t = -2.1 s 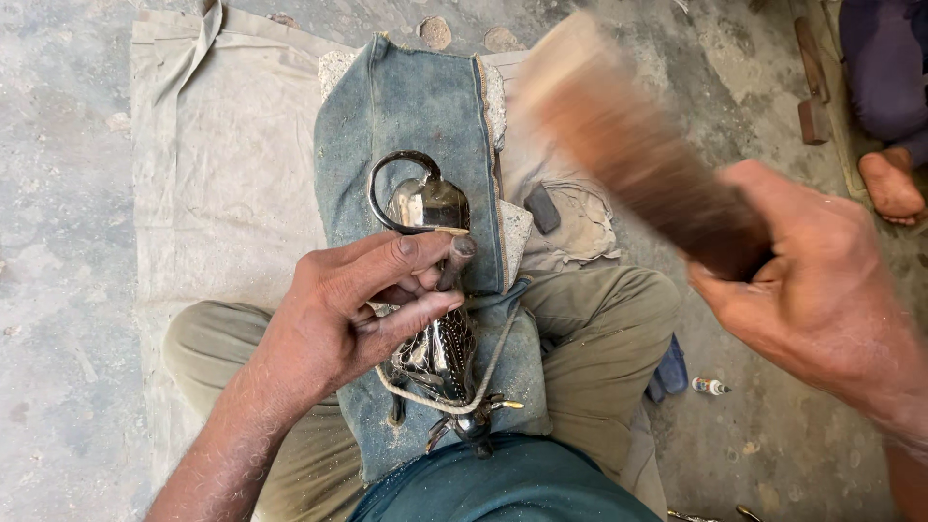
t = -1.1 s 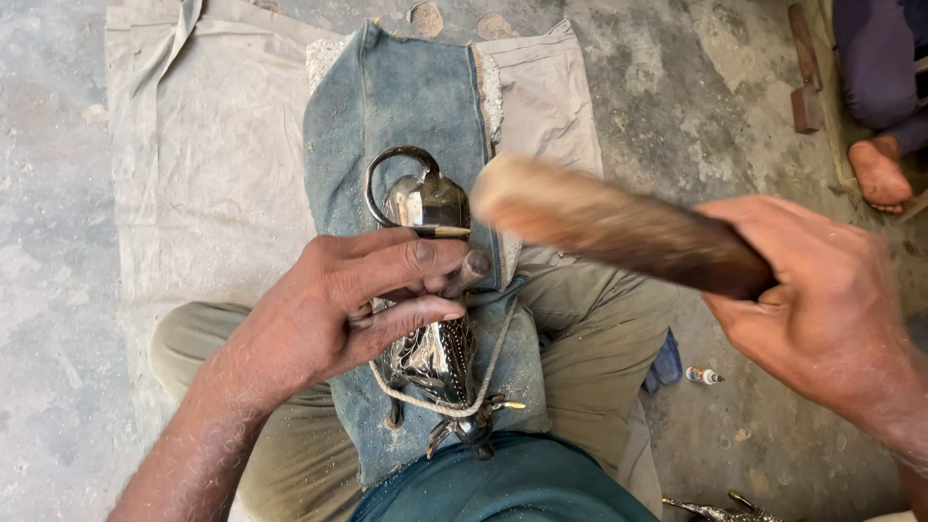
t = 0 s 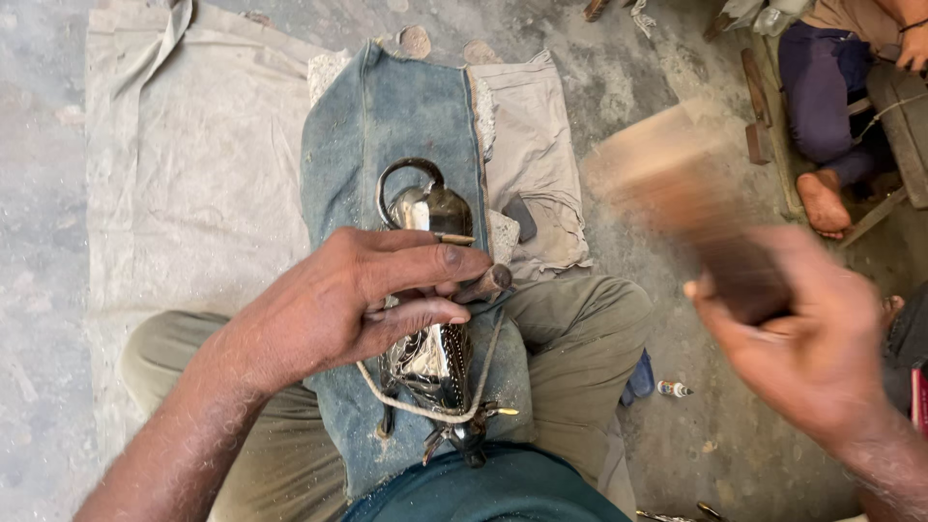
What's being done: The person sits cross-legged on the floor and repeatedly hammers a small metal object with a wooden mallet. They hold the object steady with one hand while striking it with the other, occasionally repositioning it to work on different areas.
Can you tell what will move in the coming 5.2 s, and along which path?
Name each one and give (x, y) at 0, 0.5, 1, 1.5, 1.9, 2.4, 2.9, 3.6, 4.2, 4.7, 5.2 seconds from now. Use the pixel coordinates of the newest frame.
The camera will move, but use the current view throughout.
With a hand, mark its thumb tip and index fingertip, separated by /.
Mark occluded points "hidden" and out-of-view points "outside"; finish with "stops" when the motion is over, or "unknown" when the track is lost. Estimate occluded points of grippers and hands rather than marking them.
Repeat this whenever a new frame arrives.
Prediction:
wooden mallet stick: (703, 225) (646, 275) (626, 272) (642, 226) (622, 216) (613, 220) (800, 173) (637, 249) (748, 232) (627, 272) (832, 287)
small metal chisel: (478, 287) (482, 292) (479, 296) (452, 238) (443, 248) (437, 254) (453, 263) (472, 266) (486, 269) (485, 274) (493, 275)
left hand: (463, 323)/(493, 263) (469, 320)/(496, 265) (466, 322)/(498, 268) (444, 285)/(448, 213) (435, 291)/(440, 221) (431, 298)/(441, 234) (441, 294)/(462, 240) (460, 299)/(486, 245) (465, 297)/(493, 246) (469, 299)/(500, 250) (469, 297)/(499, 252)
right hand: (703, 286)/(728, 238) (702, 307)/(708, 261) (708, 318)/(694, 275) (659, 287)/(674, 236) (674, 276)/(680, 223) (656, 271)/(669, 225) (656, 264)/(671, 247) (676, 287)/(686, 253) (688, 284)/(708, 260) (681, 309)/(683, 285) (713, 274)/(742, 263)

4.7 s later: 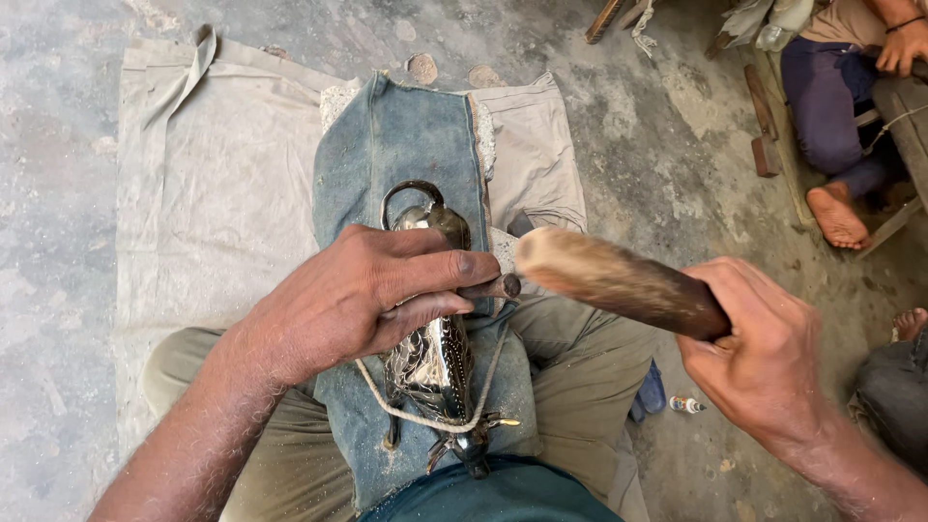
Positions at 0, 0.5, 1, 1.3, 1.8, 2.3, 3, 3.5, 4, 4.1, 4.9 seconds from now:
wooden mallet stick: (631, 286) (833, 298) (688, 405) (713, 243) (620, 282) (647, 281) (624, 313) (844, 355) (707, 305) (837, 371) (644, 325)
small metal chisel: (489, 289) (496, 289) (398, 249) (449, 255) (460, 261) (476, 265) (491, 279) (504, 281) stops
left hand: (473, 313)/(503, 265) (473, 311)/(501, 267) (419, 283)/(410, 234) (443, 295)/(449, 234) (449, 296)/(465, 244) (458, 296)/(480, 248) (480, 303)/(503, 262) (486, 300)/(514, 259) (484, 300)/(513, 263) (483, 299)/(514, 261) (486, 296)/(523, 260)
right hand: (687, 322)/(687, 298) (715, 286)/(743, 276) (524, 389)/(541, 360) (607, 365)/(611, 354) (624, 354)/(645, 306) (627, 359)/(661, 325) (641, 384)/(670, 346) (677, 357)/(709, 328) (643, 366)/(690, 344) (692, 359)/(731, 328) (636, 395)/(672, 357)

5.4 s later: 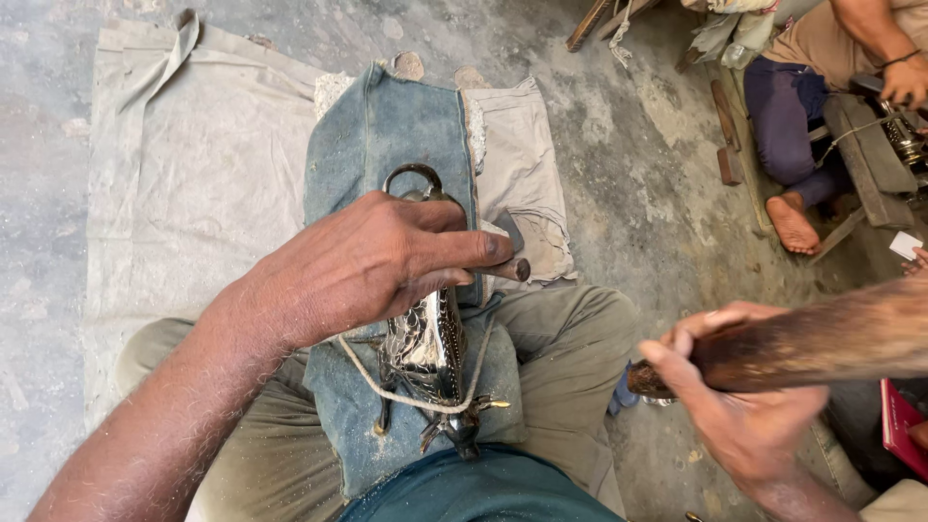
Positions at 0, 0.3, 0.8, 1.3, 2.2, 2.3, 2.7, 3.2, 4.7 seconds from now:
wooden mallet stick: (798, 345) (802, 364) (663, 399) (637, 365) (547, 287) (500, 275) (487, 262) (561, 314) (475, 288)
small metal chisel: (497, 268) (503, 266) (246, 241) (236, 373) (334, 349) (331, 342) (352, 355) (397, 339) (198, 392)
left hand: (474, 284)/(514, 248) (474, 284)/(514, 248) (291, 259)/(250, 216) (277, 384)/(241, 360) (350, 389)/(340, 330) (349, 390)/(340, 327) (352, 396)/(357, 326) (391, 376)/(405, 323) (225, 387)/(213, 360)
right hand: (678, 350)/(719, 320) (688, 348)/(730, 333) (509, 388)/(525, 370) (471, 396)/(484, 381) (478, 392)/(501, 354) (474, 385)/(495, 349) (501, 351)/(508, 318) (516, 331)/(536, 295) (444, 305)/(450, 293)

